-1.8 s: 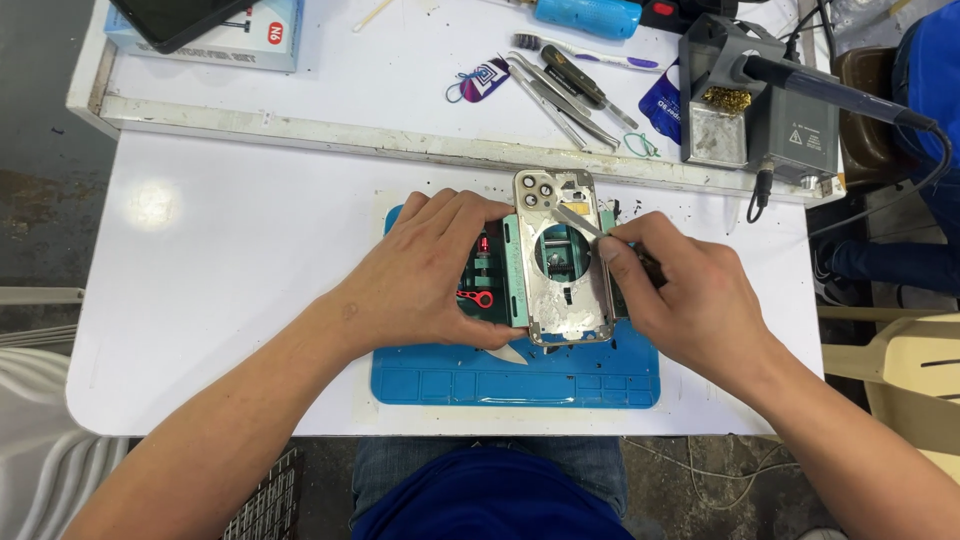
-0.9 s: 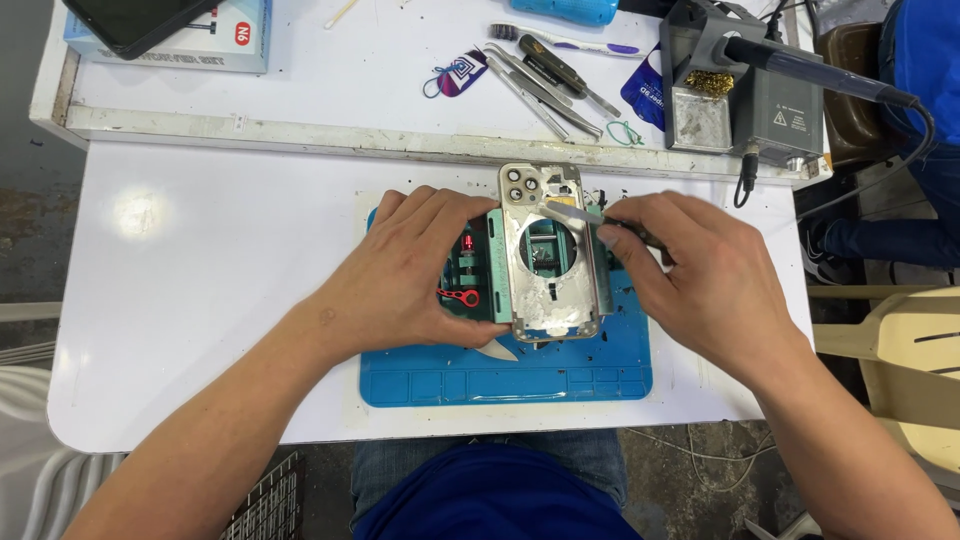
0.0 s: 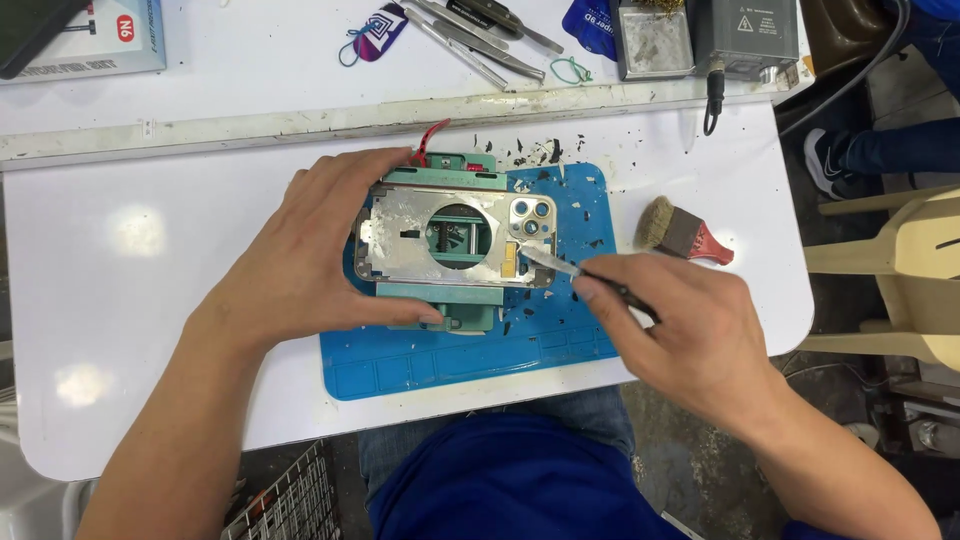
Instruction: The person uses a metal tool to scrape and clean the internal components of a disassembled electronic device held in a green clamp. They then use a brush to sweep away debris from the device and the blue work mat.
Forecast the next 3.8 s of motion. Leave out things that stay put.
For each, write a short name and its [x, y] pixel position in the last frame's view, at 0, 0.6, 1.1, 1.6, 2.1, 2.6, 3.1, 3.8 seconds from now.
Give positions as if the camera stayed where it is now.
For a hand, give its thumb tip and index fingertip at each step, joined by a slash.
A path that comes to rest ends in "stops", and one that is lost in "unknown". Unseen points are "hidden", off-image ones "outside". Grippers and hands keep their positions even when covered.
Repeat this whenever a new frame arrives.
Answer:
green clamp holding a silver phone chassis: [454, 243] [454, 218] stops
metal scraper knife with dark handle: [586, 276] [566, 231] [567, 239] [566, 236] [555, 236] [562, 235] [552, 228] [553, 228]
left hand: [435, 326]/[410, 152] [451, 281]/[386, 128] [451, 281]/[407, 138] [452, 279]/[411, 141] [454, 279]/[408, 140] stops
right hand: [586, 284]/[590, 264] [567, 233]/[569, 231] [567, 236]/[574, 250] [570, 239]/[585, 254] [561, 238]/[568, 242] [569, 233]/[594, 263] [567, 231]/[601, 266] [565, 233]/[599, 256]

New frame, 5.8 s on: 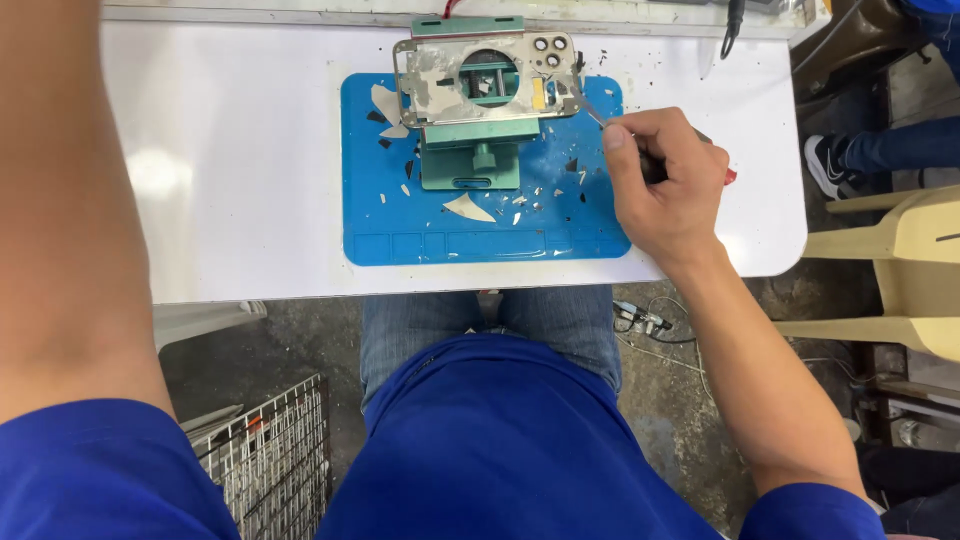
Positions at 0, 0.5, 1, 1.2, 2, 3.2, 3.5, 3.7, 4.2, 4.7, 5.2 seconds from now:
metal scraper knife with dark handle: [618, 135] [625, 141] [586, 115] [574, 107] [553, 103] [574, 104] [573, 106] [571, 106] [571, 107] [572, 112] [556, 113]
right hand: [620, 131]/[611, 140] [627, 132]/[615, 140] [580, 117]/[589, 123] [577, 106]/[596, 129] [568, 113]/[594, 131] [580, 109]/[584, 117] [582, 109]/[580, 119] [581, 108]/[582, 123] [573, 114]/[589, 124] [579, 116]/[594, 133] [569, 121]/[590, 142]

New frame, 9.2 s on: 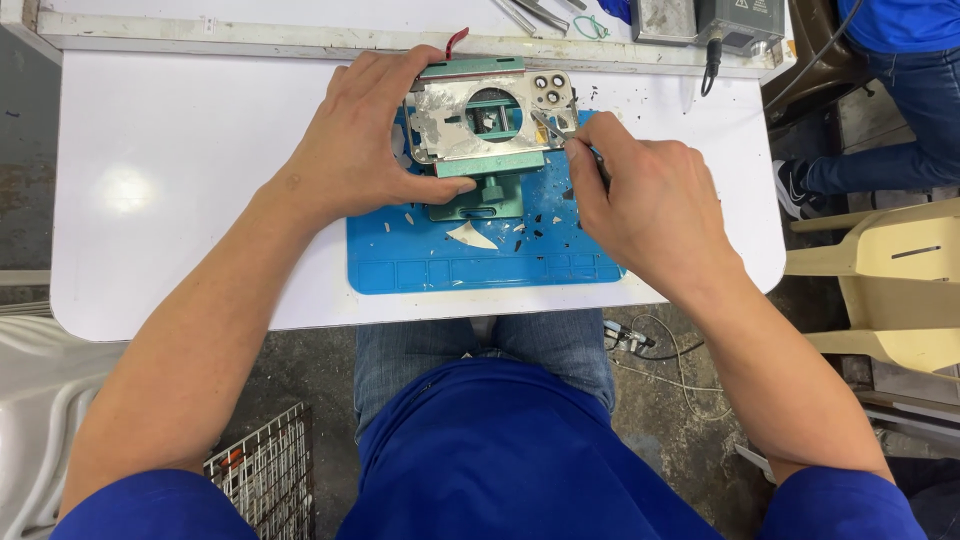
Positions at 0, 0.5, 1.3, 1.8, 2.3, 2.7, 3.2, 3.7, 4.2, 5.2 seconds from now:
metal scraper knife with dark handle: [573, 143] [569, 142] [598, 151] [588, 183] [583, 186] [585, 185] [582, 185] [580, 186] [584, 180] [585, 159]
left hand: [468, 191]/[444, 56] [467, 190]/[447, 55] [485, 210]/[451, 49] [444, 202]/[439, 56] stops
right hand: [578, 150]/[592, 159] [576, 143]/[598, 165] [592, 156]/[590, 187] [586, 192]/[586, 179] [583, 194]/[583, 183] [586, 196]/[583, 182] [586, 196]/[584, 185] [584, 198]/[585, 182] [589, 192]/[588, 180] [595, 171]/[593, 159]

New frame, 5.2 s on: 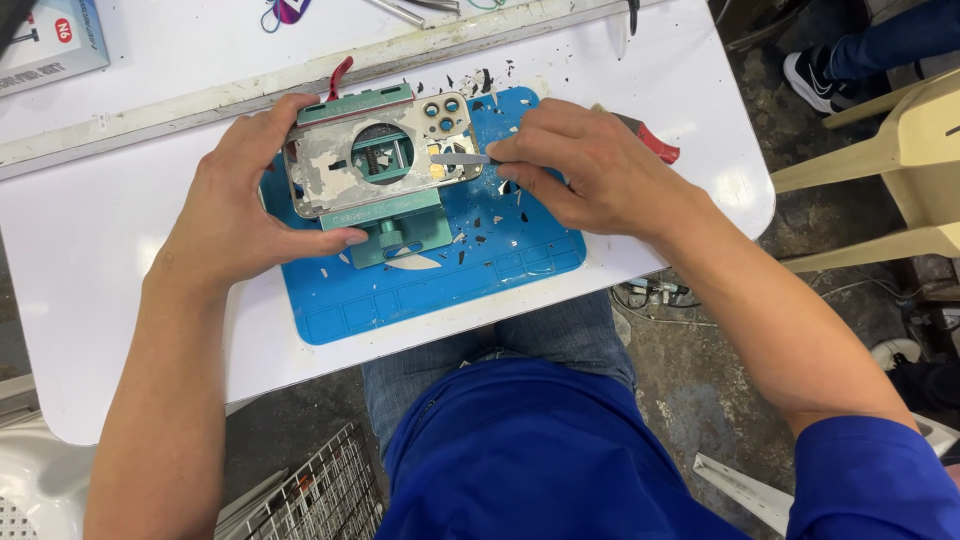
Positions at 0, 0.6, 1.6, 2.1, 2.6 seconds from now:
metal scraper knife with dark handle: [492, 159] [492, 133] [484, 153] [482, 169] [509, 97]
right hand: [507, 168]/[500, 157] [501, 134]/[492, 134] [495, 154]/[503, 165] [494, 176]/[488, 167] [519, 110]/[507, 93]

